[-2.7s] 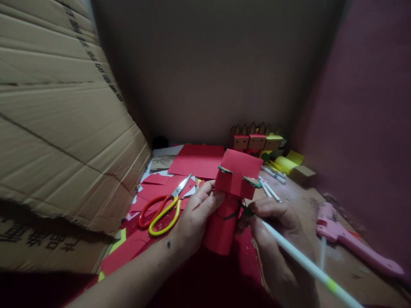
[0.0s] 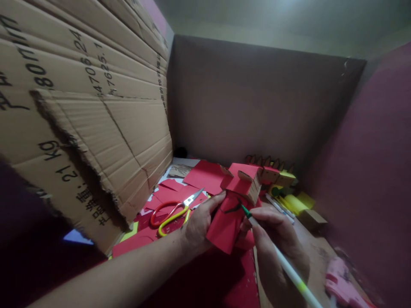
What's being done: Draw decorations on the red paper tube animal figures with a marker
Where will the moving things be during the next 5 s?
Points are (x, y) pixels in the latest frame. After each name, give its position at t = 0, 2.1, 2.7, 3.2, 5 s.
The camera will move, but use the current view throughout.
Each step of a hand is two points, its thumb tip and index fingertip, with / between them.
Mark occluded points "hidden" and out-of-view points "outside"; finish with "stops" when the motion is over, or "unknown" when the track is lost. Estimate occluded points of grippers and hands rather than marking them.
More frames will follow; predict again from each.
left hand: (228, 191)/(236, 205) (233, 192)/(238, 206) (229, 191)/(237, 214) stops

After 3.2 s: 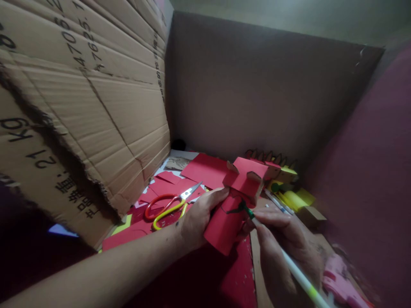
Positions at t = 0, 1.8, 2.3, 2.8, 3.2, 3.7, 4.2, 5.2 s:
left hand: (229, 185)/(240, 209) (232, 187)/(239, 209) (234, 186)/(241, 212) (234, 186)/(241, 210) (232, 185)/(241, 208) (238, 188)/(241, 209) (235, 186)/(239, 197) (235, 187)/(237, 201)

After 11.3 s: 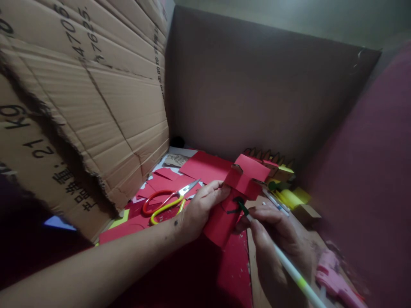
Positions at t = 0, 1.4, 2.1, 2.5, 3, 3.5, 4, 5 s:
right hand: (249, 218)/(249, 221) (249, 220)/(247, 223) (250, 222)/(248, 223) (253, 223)/(251, 222) (252, 221)/(251, 222) (252, 225)/(249, 226) (250, 228)/(249, 224) (249, 223)/(248, 224)

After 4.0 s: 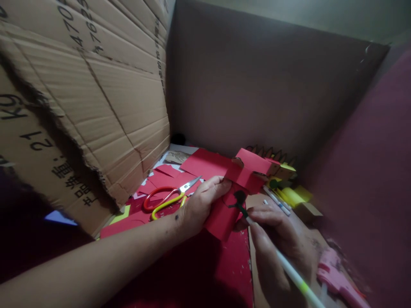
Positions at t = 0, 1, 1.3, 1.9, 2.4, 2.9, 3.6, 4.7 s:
white marker with green tip: (281, 257) (283, 256) (281, 256) (273, 259) (273, 258) (276, 255) (273, 256) (272, 257)
right hand: (252, 225)/(251, 221) (251, 220)/(250, 221) (250, 220)/(249, 223) (247, 222)/(247, 223) (245, 225)/(247, 222) (246, 220)/(249, 218) (246, 221)/(246, 221) (241, 224)/(245, 224)

